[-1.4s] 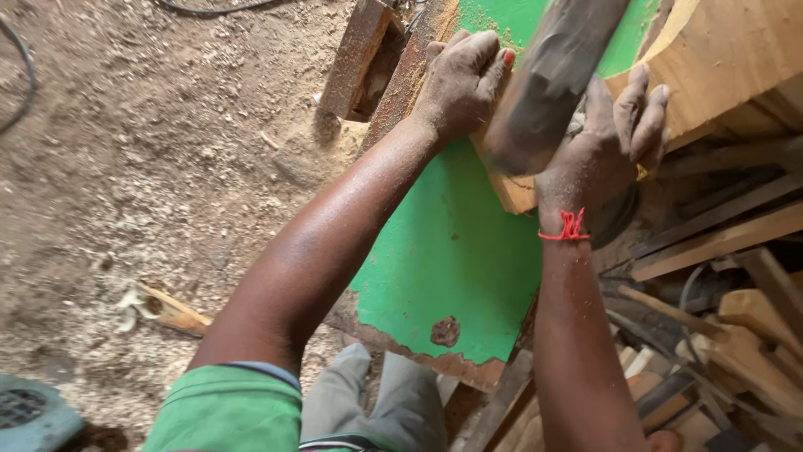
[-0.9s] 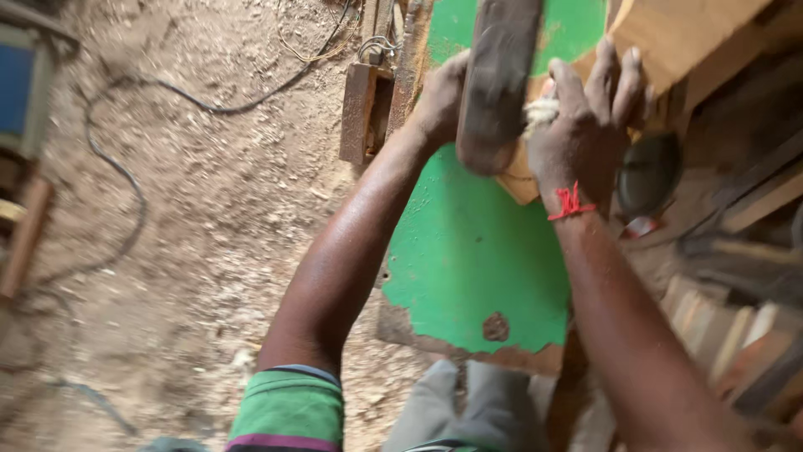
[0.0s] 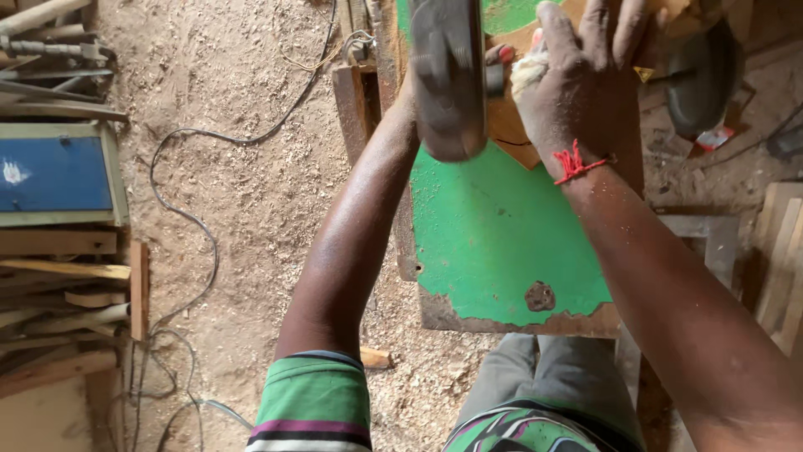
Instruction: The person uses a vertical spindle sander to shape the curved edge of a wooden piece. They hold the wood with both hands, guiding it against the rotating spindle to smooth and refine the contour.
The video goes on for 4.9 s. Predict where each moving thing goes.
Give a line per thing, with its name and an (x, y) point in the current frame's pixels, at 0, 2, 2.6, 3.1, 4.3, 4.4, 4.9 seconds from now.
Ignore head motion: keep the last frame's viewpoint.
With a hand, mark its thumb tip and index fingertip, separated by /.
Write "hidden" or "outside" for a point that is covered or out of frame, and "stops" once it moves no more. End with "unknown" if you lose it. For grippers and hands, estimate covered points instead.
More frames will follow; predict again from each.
curved wooden board: (590, 31) (502, 104) outside outside outside outside (647, 19)
left hand: (493, 60)/(492, 34) (483, 97)/(483, 62) (521, 64)/(519, 16) (526, 76)/outside (518, 37)/outside (520, 39)/(523, 3) (521, 31)/(522, 5)
right hand: (541, 45)/(546, 7) (530, 66)/(538, 57) (569, 39)/(570, 13) (566, 37)/(580, 2) (568, 57)/(569, 23) (571, 64)/(569, 25) (556, 71)/(568, 23)

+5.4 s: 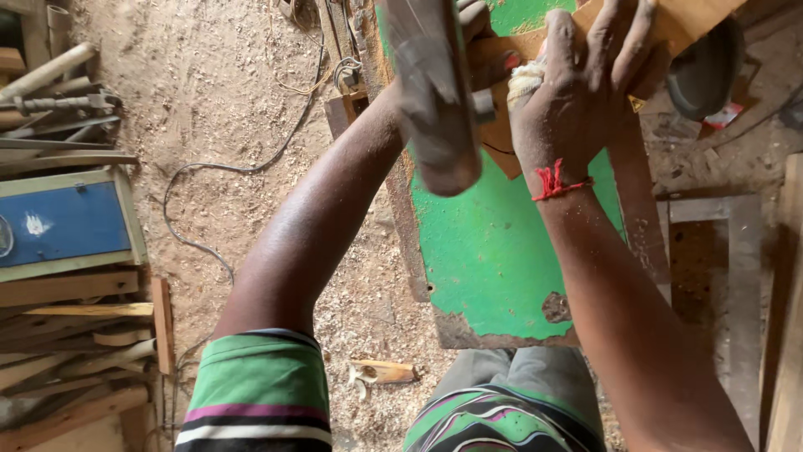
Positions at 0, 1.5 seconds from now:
curved wooden board: (596, 28) (506, 72)

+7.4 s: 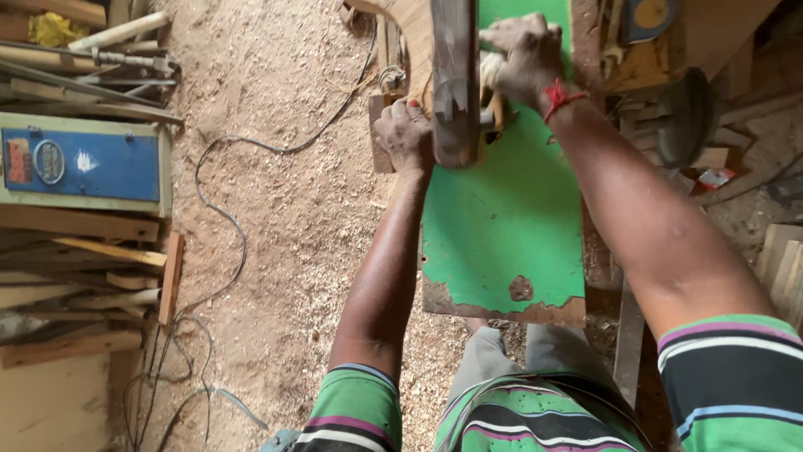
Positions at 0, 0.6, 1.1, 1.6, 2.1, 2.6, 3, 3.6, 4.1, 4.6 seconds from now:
curved wooden board: (414, 35) (405, 36) (411, 45) (417, 113) (456, 191) (470, 222) (455, 254) (390, 324) (726, 427) (736, 413)
round wooden disc: hidden hidden (423, 109) (450, 203) (531, 249) (549, 259) (535, 268) (535, 268) (535, 268) (558, 262)
small wooden wedge offcut: hidden (545, 100) (541, 134) (547, 141) stops
left hand: (417, 85)/(407, 94) (403, 74)/(404, 82) (392, 96)/(394, 100) (419, 203)/(417, 202) (346, 213)/(314, 207) (372, 261)/(377, 265) (369, 318)/(376, 296) (321, 392)/(331, 355) (485, 334)/(470, 272) (532, 262)/(558, 239)

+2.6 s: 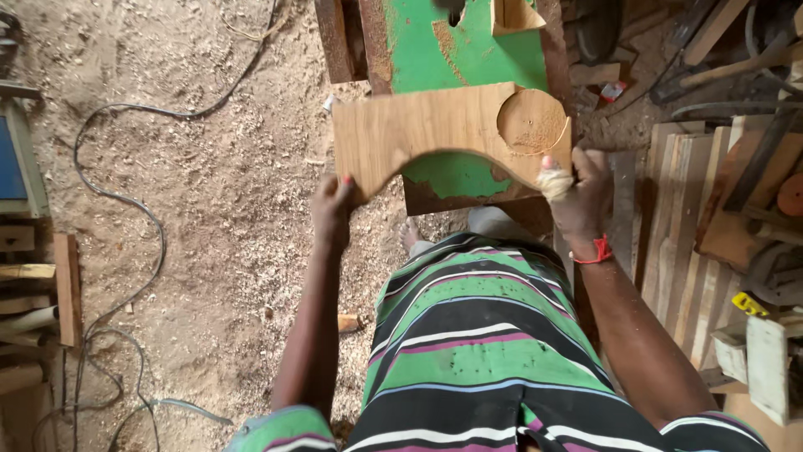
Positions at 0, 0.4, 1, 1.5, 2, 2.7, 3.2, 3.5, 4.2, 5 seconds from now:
curved wooden board: (439, 122) (431, 152) (378, 234) (687, 221) (664, 249) outside outside stops
round wooden disc: (532, 121) (521, 130) (521, 130) (521, 130) (540, 122) (550, 131) (488, 112) (488, 112) (488, 112) (470, 98)
small wooden wedge offcut: (514, 15) (514, 15) (514, 15) (514, 15) (514, 15) (514, 15) (514, 15) outside (607, 228) (548, 118)
left hand: (352, 170)/(355, 178) (358, 228)/(357, 212) (323, 311)/(319, 283) (486, 200)/(464, 145) (521, 121)/(532, 109) (560, 165)/(534, 95) (425, 112)/(371, 102) (338, 42)/(290, 47) outside (482, 124)/(453, 85)
right hand: (542, 159)/(563, 161) (562, 170)/(567, 154) (500, 223)/(503, 203) (741, 375)/(745, 350) (704, 241)/(702, 237) (749, 1)/outside (554, 41)/outside (533, 14)/outside (595, 237)/(612, 232) (567, 135)/(574, 123)

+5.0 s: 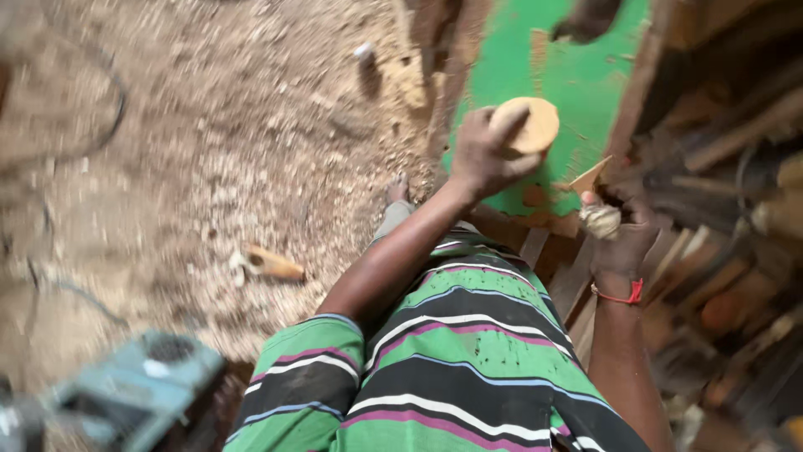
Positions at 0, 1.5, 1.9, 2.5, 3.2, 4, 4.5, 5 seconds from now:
round wooden disc: (527, 126) outside outside hidden hidden hidden hidden hidden
left hand: (532, 157)/(522, 108) outside (221, 318)/(213, 322) (284, 249)/(295, 228) (542, 91)/(536, 46) (495, 99)/(504, 14) (512, 96)/(535, 16) outside

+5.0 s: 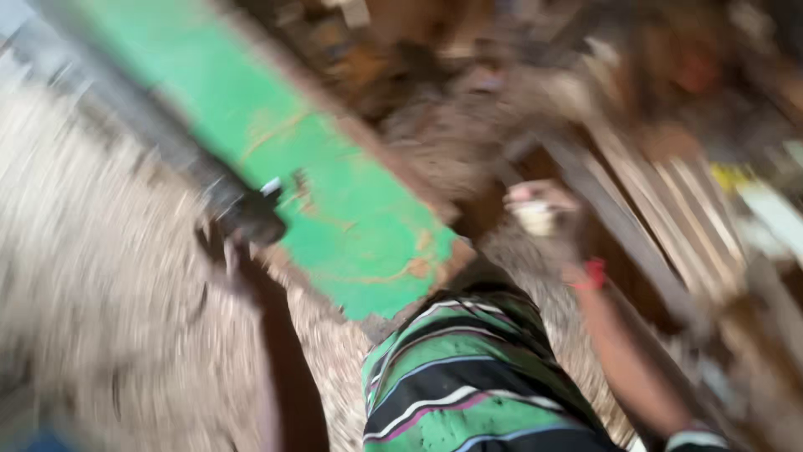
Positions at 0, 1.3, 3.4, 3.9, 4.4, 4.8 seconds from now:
metal wrench: hidden hidden hidden (286, 149) (308, 175) (279, 191)
left hand: (237, 231)/(197, 217) (237, 164)/(178, 153) (222, 137)/(241, 141) (200, 107)/(218, 124) (185, 97)/(204, 101) (207, 106)/(218, 121)
right hand: (513, 207)/(514, 196) outside/(289, 0) unknown

